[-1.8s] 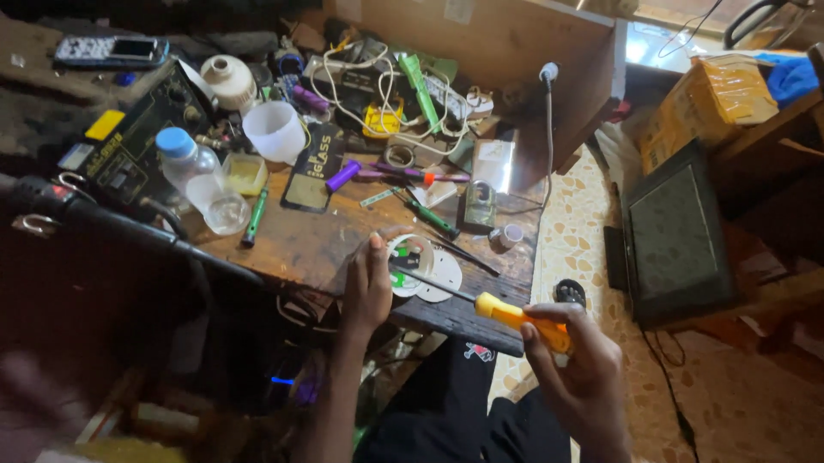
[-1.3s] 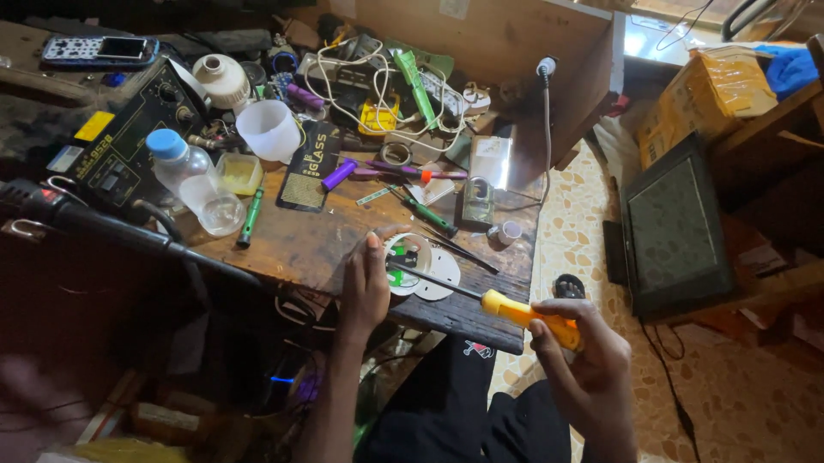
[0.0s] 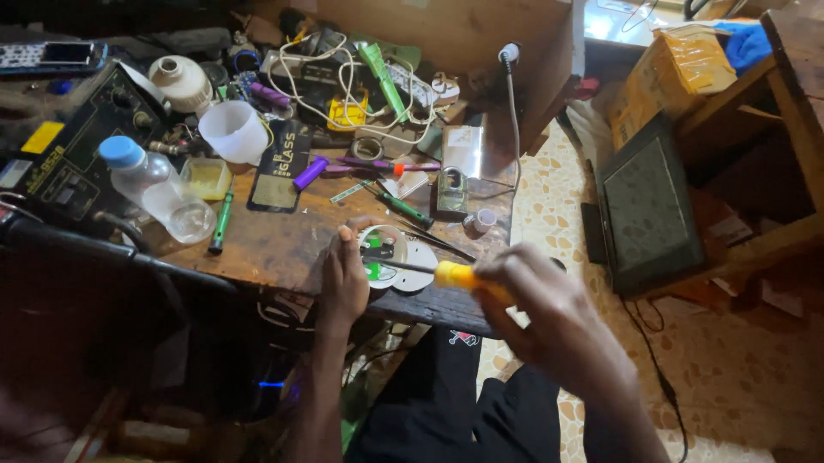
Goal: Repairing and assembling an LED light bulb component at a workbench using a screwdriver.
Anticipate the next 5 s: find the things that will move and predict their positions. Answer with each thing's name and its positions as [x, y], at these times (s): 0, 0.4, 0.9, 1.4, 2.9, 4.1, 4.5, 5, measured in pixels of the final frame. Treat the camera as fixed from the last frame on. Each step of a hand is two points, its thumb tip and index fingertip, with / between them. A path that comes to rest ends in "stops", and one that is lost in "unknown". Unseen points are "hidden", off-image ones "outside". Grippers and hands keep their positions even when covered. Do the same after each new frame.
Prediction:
yellow-handled screwdriver: [453, 274] [454, 277] [466, 262] [465, 261] [452, 273] [466, 291] [465, 293] [507, 228]
right hand: [476, 296]/[478, 279] [462, 320]/[470, 229] [477, 266]/[506, 245] [481, 275]/[495, 249] [472, 290]/[474, 250] [499, 305]/[470, 290] [499, 314]/[484, 307] [516, 246]/[536, 227]

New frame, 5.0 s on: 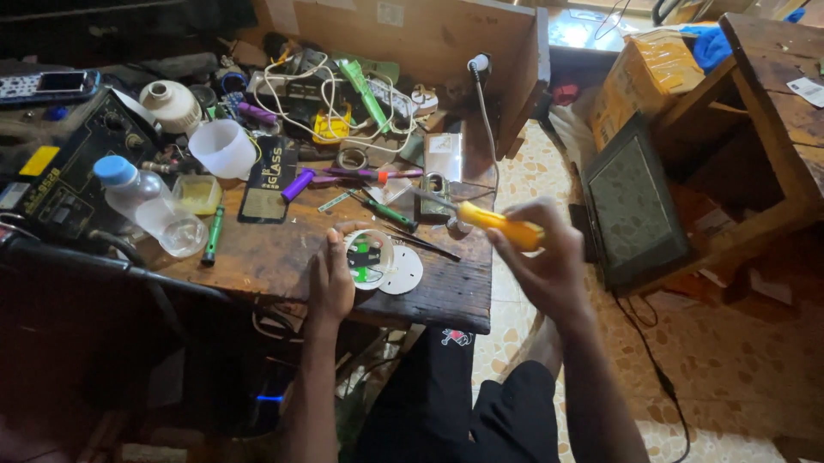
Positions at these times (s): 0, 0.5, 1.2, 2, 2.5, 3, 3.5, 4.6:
yellow-handled screwdriver: [479, 217] [399, 199] stops
white bulb housing: [367, 258] [368, 261] [364, 260] [369, 259] [369, 259] [365, 259] [357, 257] [349, 253]
small black plastic bracket: [364, 258] [364, 258] [364, 258] [364, 258] [364, 258] [366, 257] hidden [425, 251]
left hand: [330, 235]/[367, 229] [331, 235]/[370, 231] [342, 233]/[365, 228] [336, 234]/[364, 229] [335, 237]/[367, 229] [342, 233]/[364, 227] [310, 237]/[356, 226] [309, 249]/[341, 233]
right hand: [489, 234]/[507, 215] [418, 214]/[419, 193] [354, 263]/[359, 266] [396, 250]/[394, 250] [424, 262]/[426, 255] [372, 270]/[367, 251] [421, 250]/[414, 235] [352, 270]/[358, 257]

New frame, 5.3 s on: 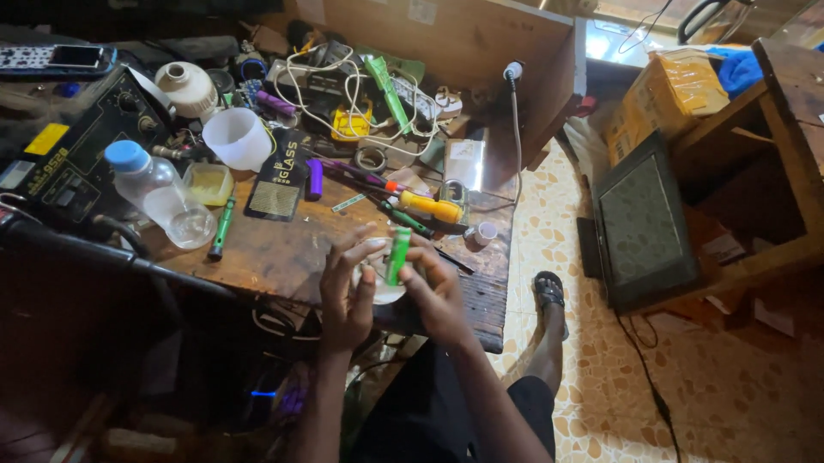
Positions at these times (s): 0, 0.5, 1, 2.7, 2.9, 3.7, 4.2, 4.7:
white bulb housing: [376, 271] [391, 273] [367, 279] [456, 374] [418, 351] [404, 317] [389, 258] [392, 271]
round white LED plate: hidden hidden hidden hidden [441, 377] [416, 369] [415, 283] [424, 283]
green cylindrical battery: [398, 256] [411, 249] [347, 253] [431, 411] [400, 325] [376, 268] [366, 224] [383, 237]
left hand: [374, 271]/[384, 245] [410, 285]/[394, 263] [325, 260]/[350, 253] [387, 357]/[436, 374] [364, 313]/[383, 291] [342, 289]/[350, 266] [339, 250]/[333, 230] [351, 247]/[358, 230]
right hand: [400, 275]/[392, 268] [412, 256]/[400, 257] [385, 274]/[393, 265] [445, 452]/[451, 447] [412, 369]/[417, 360] [451, 293]/[422, 286] [441, 254]/[418, 236] [420, 273]/[424, 240]

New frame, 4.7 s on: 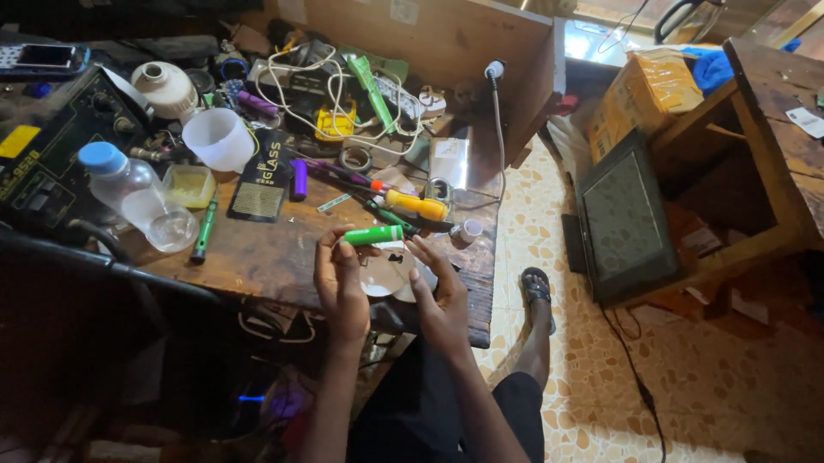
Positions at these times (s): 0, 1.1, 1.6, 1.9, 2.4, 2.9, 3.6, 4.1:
white bulb housing: [382, 269] [381, 262] [385, 266] [386, 260] [391, 252] [381, 250] [375, 246] [370, 257]
round white LED plate: [415, 280] hidden hidden hidden [421, 273] [417, 272] [412, 279] [399, 293]
green cylindrical battery: [373, 235] [391, 294] [400, 289] [394, 280] [369, 271] [374, 288] [363, 274] [357, 284]
left hand: [341, 245]/[348, 228] [378, 250]/[375, 252] [420, 290]/[399, 266] [410, 285]/[400, 269] [385, 277]/[384, 278] [392, 305]/[359, 265] [409, 263]/[357, 231] [380, 277]/[351, 216]
right hand: [410, 270]/[414, 237] [396, 277]/[393, 270] [414, 280]/[415, 270] [413, 280]/[413, 272] [430, 272]/[433, 260] [412, 276]/[412, 263] [396, 236]/[381, 212] [405, 225]/[389, 218]

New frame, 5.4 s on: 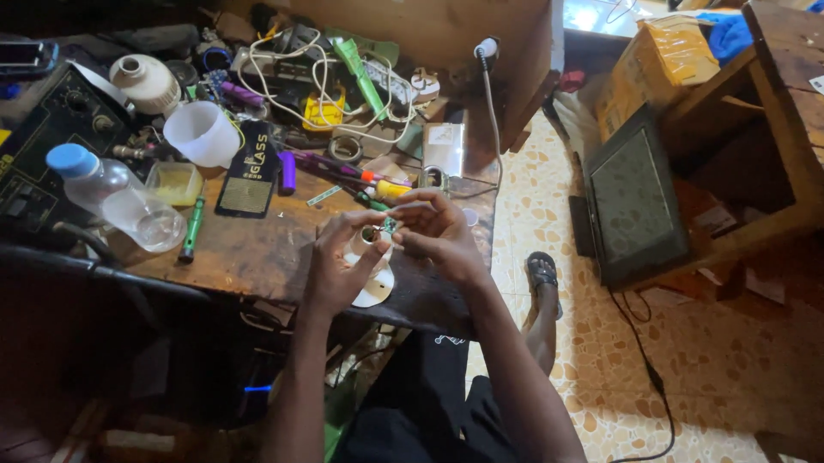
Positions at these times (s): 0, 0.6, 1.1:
white bulb housing: [368, 248] [366, 260] [345, 247]
round white LED plate: [372, 286] [371, 286] [378, 258]
left hand: [390, 242]/[385, 217] [372, 241]/[366, 221] [351, 227]/[356, 216]
right hand: [395, 237]/[402, 197] [385, 241]/[388, 183] [429, 158]/[464, 108]

